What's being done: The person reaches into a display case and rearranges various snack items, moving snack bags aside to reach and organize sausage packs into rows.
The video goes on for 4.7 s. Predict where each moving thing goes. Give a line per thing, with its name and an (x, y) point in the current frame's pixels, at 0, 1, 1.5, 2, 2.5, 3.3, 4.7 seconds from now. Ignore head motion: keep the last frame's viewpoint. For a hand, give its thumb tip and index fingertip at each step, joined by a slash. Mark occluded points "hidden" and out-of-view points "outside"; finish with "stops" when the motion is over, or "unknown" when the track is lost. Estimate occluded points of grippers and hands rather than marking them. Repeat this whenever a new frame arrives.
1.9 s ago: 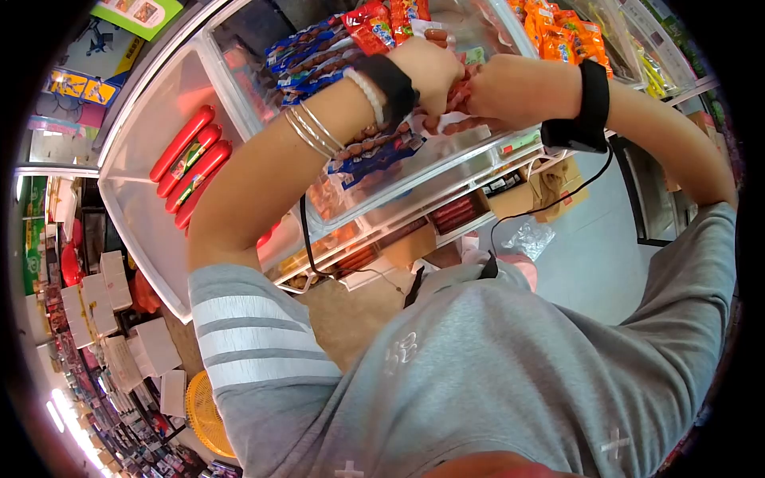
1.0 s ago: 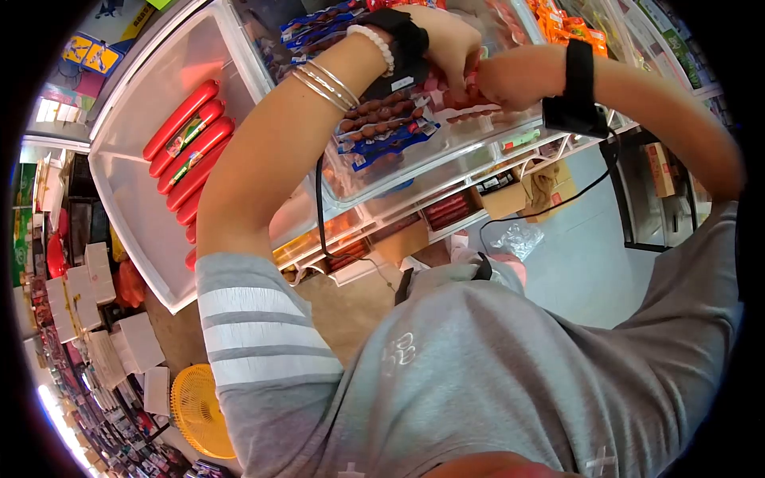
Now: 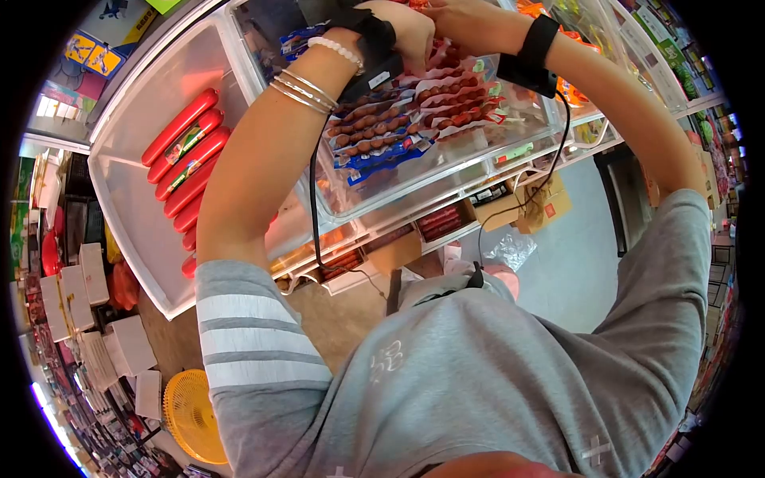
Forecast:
red snack bags: (418, 7) (420, 47) (417, 32) (412, 36) (389, 13) (430, 43) (431, 36)
left hand: (410, 73)/(406, 60) (415, 18)/(430, 17) (403, 12)/(416, 0) (402, 7)/outside outside (404, 55)/(418, 46) (402, 27)/(426, 22)
right hand: (452, 43)/(433, 31) (462, 52)/(458, 43) (468, 67)/(457, 59) (398, 29)/(405, 6) (404, 21)/(420, 11) (433, 17)/outside (432, 1)/outside

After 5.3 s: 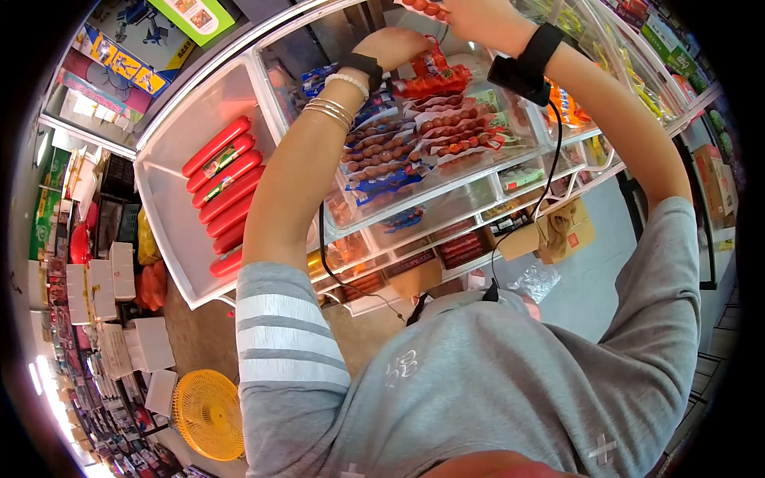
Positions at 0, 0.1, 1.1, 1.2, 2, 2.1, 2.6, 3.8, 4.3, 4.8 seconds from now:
red snack bags: (433, 75) (432, 77) (446, 82) (452, 81) (453, 103) (453, 103) (440, 114) (428, 98) (438, 93) (438, 93)
clear pack of sausage balls: (424, 7) (435, 5) (454, 8) (447, 12) (432, 45) (401, 34) hidden hidden (424, 74) (414, 79)
white-backed pack of sausage balls: hidden hidden hidden hidden outside outside (426, 44) (428, 61) (475, 38) (401, 37)
left hand: (417, 50)/(431, 45) (411, 56)/(434, 47) (433, 51)/(448, 49) (428, 44)/(441, 39) outside outside (416, 37)/(403, 34) (415, 56)/(435, 47) (419, 53)/(432, 39) (355, 27)/(351, 27)
right hand: (454, 18)/(465, 19) (459, 11)/(475, 14) (483, 10)/(503, 14) (485, 19)/(503, 21) (482, 50)/(486, 46) (441, 36)/(441, 34) (461, 133)/(455, 93) (453, 94)/(443, 72) (489, 10)/outside (418, 21)/(395, 16)

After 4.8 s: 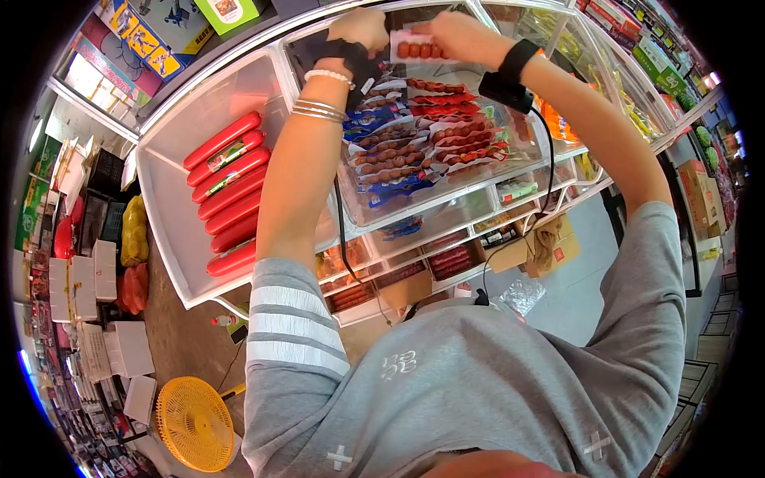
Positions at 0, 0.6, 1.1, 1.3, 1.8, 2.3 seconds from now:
white-backed pack of sausage balls: (422, 49) (421, 85) (435, 80) (435, 80) hidden hidden
left hand: (378, 35)/(374, 35) (384, 49)/(385, 46) (388, 49)/(391, 46) (457, 73)/(446, 54) (474, 116)/(475, 66) (474, 128)/(446, 73)
right hand: (439, 36)/(418, 29) (441, 85)/(408, 74) (448, 62)/(415, 38) (504, 100)/(497, 96) (604, 212)/(600, 209) (586, 203)/(584, 199)

